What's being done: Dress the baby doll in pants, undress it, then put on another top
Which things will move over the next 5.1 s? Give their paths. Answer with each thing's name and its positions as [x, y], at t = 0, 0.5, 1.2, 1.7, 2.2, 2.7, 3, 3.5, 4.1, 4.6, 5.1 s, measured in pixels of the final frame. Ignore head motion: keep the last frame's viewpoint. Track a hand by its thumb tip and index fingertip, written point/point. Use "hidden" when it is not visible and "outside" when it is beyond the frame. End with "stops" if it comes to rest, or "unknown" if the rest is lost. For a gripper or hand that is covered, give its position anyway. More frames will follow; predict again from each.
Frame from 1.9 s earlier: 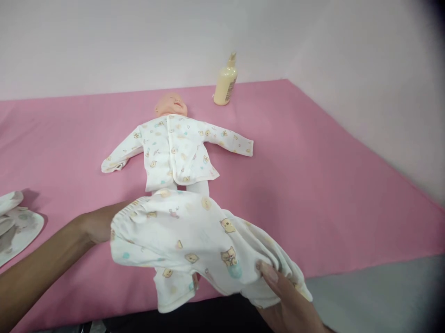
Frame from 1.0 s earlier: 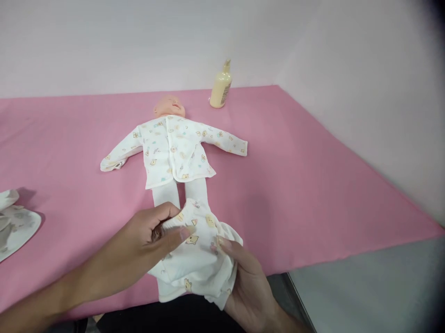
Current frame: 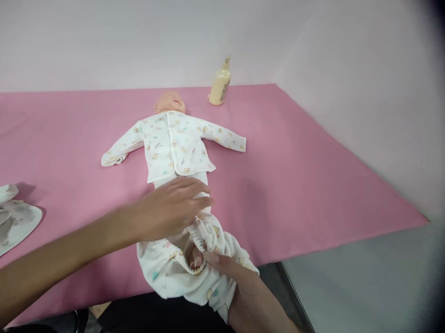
white patterned baby pants: [195, 264] [195, 270] [193, 269] [196, 267] [212, 253] [222, 241] [223, 235] [219, 231] [204, 212] [217, 220] [204, 198]
left hand: [195, 211]/[210, 209] [196, 214]/[207, 221] [198, 204]/[209, 214] [210, 207]/[221, 209] [206, 218]/[213, 213] [207, 210]/[217, 207] [211, 199]/[218, 198] [216, 203]/[222, 207] [199, 167]/[197, 170] [207, 196]/[224, 187] [214, 234]/[217, 239]
right hand: [206, 253]/[197, 265] [223, 270]/[217, 290] [213, 264]/[201, 301] [217, 255]/[211, 283] [247, 228]/[227, 218] [272, 245]/[242, 222] [260, 240]/[240, 220] [239, 228]/[229, 209] [231, 235]/[220, 218] [240, 230]/[225, 215] [245, 223]/[226, 214]

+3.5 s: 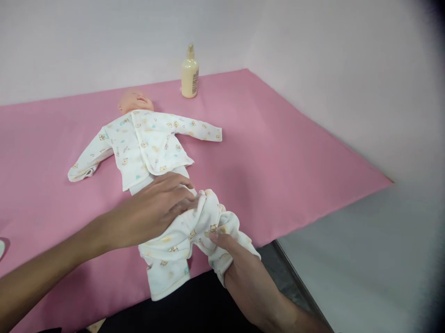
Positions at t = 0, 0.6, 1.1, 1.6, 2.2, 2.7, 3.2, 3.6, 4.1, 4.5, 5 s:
white patterned baby pants: [193, 233] [179, 214] [191, 221] [177, 200] [178, 202] [190, 218] [184, 212] [189, 212] [172, 210] [172, 211] [172, 217]
left hand: [186, 204]/[196, 206] [169, 169]/[169, 172] [178, 198]/[195, 185] [193, 235]/[196, 239] [182, 238]/[183, 242] [160, 212]/[170, 225] [158, 194]/[163, 210] [167, 215]/[172, 224] [185, 256]/[189, 257] [158, 258]/[175, 242] [165, 242]/[167, 239]
right hand: [210, 226]/[204, 207] [205, 234]/[198, 217] [215, 227]/[202, 214] [217, 220]/[201, 213] [217, 219]/[201, 208] [212, 229]/[197, 211] [209, 253]/[197, 225] [202, 255]/[191, 239] [197, 270]/[186, 228] [209, 266]/[195, 235] [223, 219]/[214, 218]

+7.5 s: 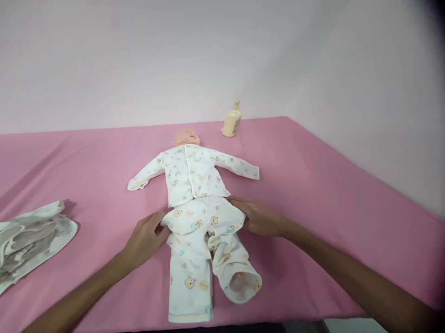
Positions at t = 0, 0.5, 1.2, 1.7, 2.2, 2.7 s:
white patterned baby pants: [203, 239] [200, 229] [202, 232] [200, 230] stops
left hand: [167, 225]/[164, 231] [166, 211]/[165, 215] [177, 203]/[183, 190] [172, 192]/[179, 193] [163, 181]/[167, 182] [160, 187]/[159, 197]
right hand: [232, 220]/[225, 218] [230, 206]/[228, 204] [206, 202]/[205, 198] [208, 195]/[210, 196] [187, 198]/[192, 200] [190, 180]/[186, 185]

